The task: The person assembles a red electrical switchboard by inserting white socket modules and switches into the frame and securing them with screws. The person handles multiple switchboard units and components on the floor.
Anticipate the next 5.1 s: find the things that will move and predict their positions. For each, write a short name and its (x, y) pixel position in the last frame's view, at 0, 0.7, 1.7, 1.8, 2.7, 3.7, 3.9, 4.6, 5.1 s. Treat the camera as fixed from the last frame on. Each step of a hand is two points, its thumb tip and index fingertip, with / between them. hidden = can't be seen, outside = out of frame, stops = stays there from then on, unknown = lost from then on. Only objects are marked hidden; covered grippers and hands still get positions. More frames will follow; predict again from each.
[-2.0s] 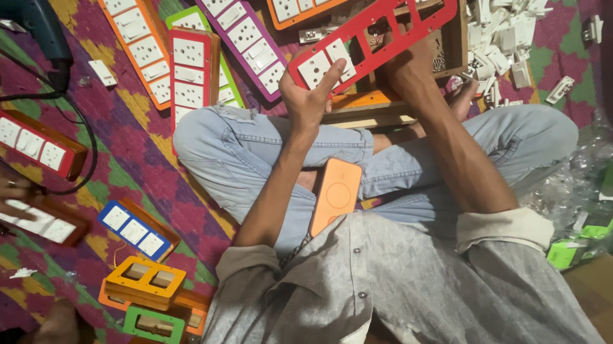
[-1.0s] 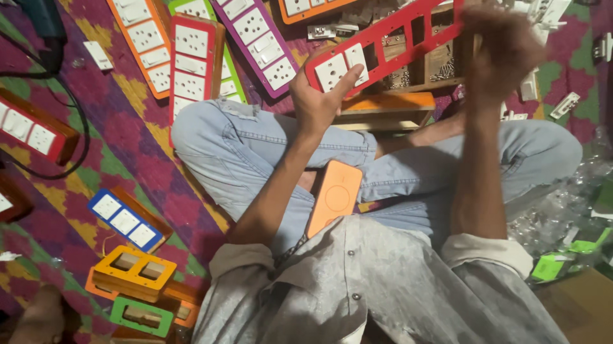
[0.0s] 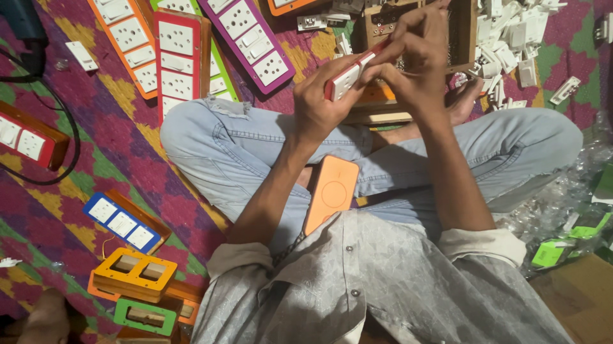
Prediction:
red switchboard faceplate with white socket and switch: (385, 50) (398, 50) (389, 16) (389, 10) (381, 7) outside outside outside outside
left hand: (367, 80)/(355, 55) (373, 80)/(367, 58) (361, 54)/(341, 24) (358, 49)/(335, 18) (355, 38)/(335, 10) (357, 8)/outside (361, 3)/outside outside outside
right hand: (357, 70)/(377, 57) (376, 70)/(386, 48) (356, 34)/(376, 16) (357, 28)/(372, 15) (360, 17)/(368, 1) outside outside outside outside

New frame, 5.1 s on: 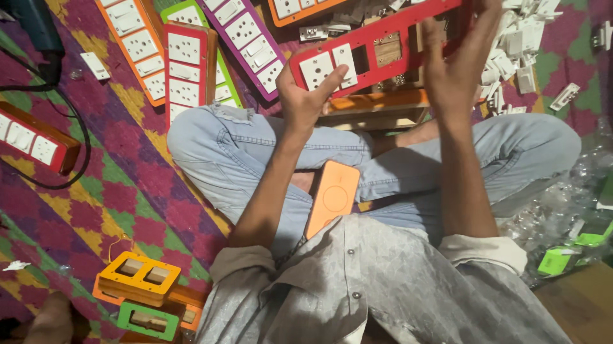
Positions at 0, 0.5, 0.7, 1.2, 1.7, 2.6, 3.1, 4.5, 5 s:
red switchboard faceplate with white socket and switch: (379, 50) (403, 59) (413, 67) (390, 121) (349, 125) (354, 125) (370, 123) (371, 134) (372, 135)
left hand: (343, 69)/(326, 51) (365, 95)/(358, 51) (374, 106)/(364, 68) (380, 150)/(356, 121) (340, 148)/(347, 124) (331, 146)/(360, 128) (346, 141)/(370, 126) (351, 153)/(369, 140) (354, 152)/(371, 141)
right hand: (425, 14)/outside (473, 15)/outside (481, 33)/(485, 32) (462, 107)/(456, 109) (393, 131)/(393, 129) (388, 117)/(394, 115) (394, 145)/(393, 139) (381, 153)/(387, 151) (381, 153)/(387, 151)

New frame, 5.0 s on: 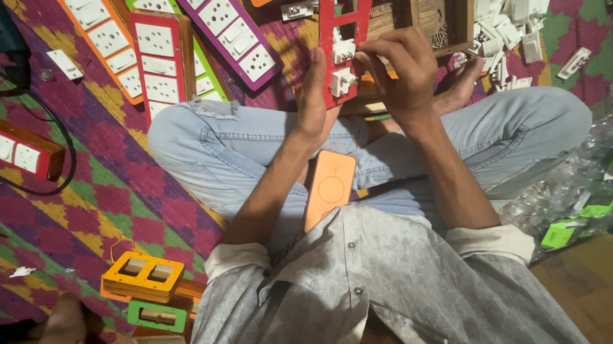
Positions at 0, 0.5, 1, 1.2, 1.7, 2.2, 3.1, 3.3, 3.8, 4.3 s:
red switchboard faceplate with white socket and switch: (344, 24) (342, 24) (342, 24) (346, 23) (354, 26) (362, 27) (350, 24) (347, 21) (337, 17) (336, 17)
left hand: (313, 54)/(344, 41) (312, 58)/(339, 41) (315, 59)/(339, 43) (318, 59)/(344, 41) (325, 63)/(346, 50) (330, 68)/(348, 55) (318, 63)/(343, 45) (316, 58)/(342, 38) (305, 51)/(336, 34) (305, 52)/(336, 31)
right hand: (358, 54)/(367, 44) (359, 53)/(367, 44) (359, 54)/(367, 48) (357, 53)/(368, 44) (362, 55)/(371, 53) (368, 51)/(378, 61) (362, 56)/(369, 50) (360, 54)/(368, 48) (363, 50)/(365, 42) (366, 53)/(365, 39)

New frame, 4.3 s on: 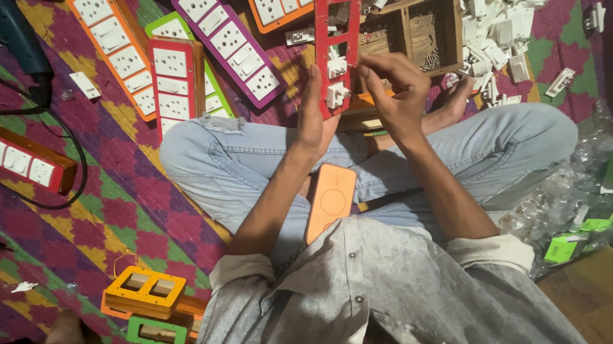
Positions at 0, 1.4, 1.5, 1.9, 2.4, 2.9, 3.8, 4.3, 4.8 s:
red switchboard faceplate with white socket and switch: (337, 39) (346, 42) (347, 42) (337, 41) (332, 40) (343, 39) (320, 34) stops
left hand: (309, 70)/(338, 52) (317, 74)/(340, 59) (319, 75)/(343, 59) (308, 71)/(339, 53) (301, 67)/(335, 48) (314, 76)/(336, 61) (292, 65)/(325, 45) (295, 62)/(335, 48) (295, 64)/(328, 47)
right hand: (366, 70)/(364, 58) (355, 73)/(365, 72) (355, 72)/(366, 74) (350, 79)/(351, 58) (350, 77)/(355, 62) (355, 70)/(363, 66) (344, 78)/(343, 55) (343, 80)/(347, 66) (345, 80)/(350, 62)

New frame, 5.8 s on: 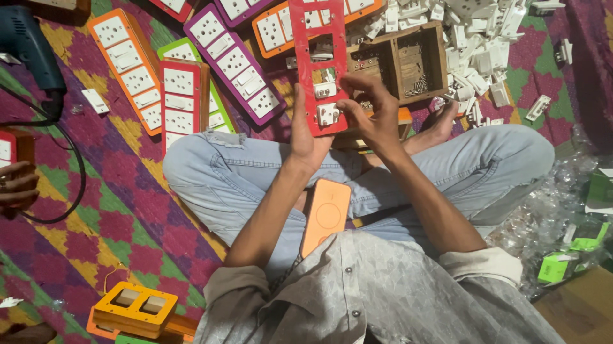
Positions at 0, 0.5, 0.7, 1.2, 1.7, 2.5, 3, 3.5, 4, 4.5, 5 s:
red switchboard faceplate with white socket and switch: (322, 63) (320, 63) (321, 64) (336, 60) (335, 71) (314, 74) (312, 74) (320, 73) (335, 85) (339, 88) (341, 89)
left hand: (294, 89)/(326, 75) (294, 89)/(325, 76) (293, 90)/(325, 76) (328, 99)/(323, 78) (341, 101)/(339, 86) (322, 93)/(324, 82) (320, 90)/(322, 79) (329, 93)/(330, 81) (341, 104)/(340, 92) (343, 106)/(342, 95) (344, 110)/(343, 98)
right hand: (340, 105)/(345, 85) (339, 104)/(344, 86) (340, 104)/(345, 89) (363, 95)/(350, 80) (355, 111)/(349, 87) (379, 85)/(377, 79) (376, 84)/(377, 80) (379, 78)/(378, 72) (354, 107)/(362, 104) (351, 104)/(367, 87) (349, 108)/(364, 91)

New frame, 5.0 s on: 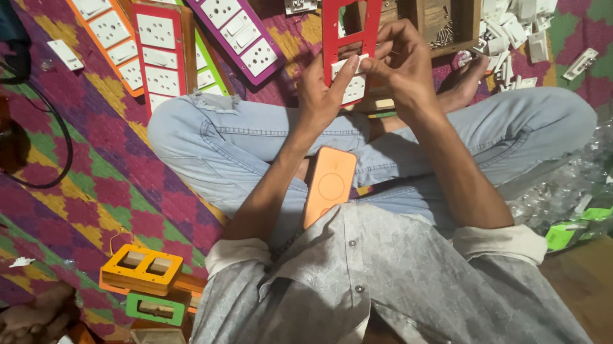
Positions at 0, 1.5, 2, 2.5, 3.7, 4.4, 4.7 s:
red switchboard faceplate with white socket and switch: (350, 36) (349, 84) (303, 52) (305, 57) (341, 69) (341, 69) (334, 66)
left hand: (352, 63)/(351, 48) (373, 115)/(385, 63) (289, 43)/(299, 18) (264, 27)/(317, 14) (313, 41)/(350, 38) (310, 41)/(353, 34) (299, 39)/(348, 31)
right hand: (358, 61)/(378, 39) (407, 42)/(407, 46) unknown

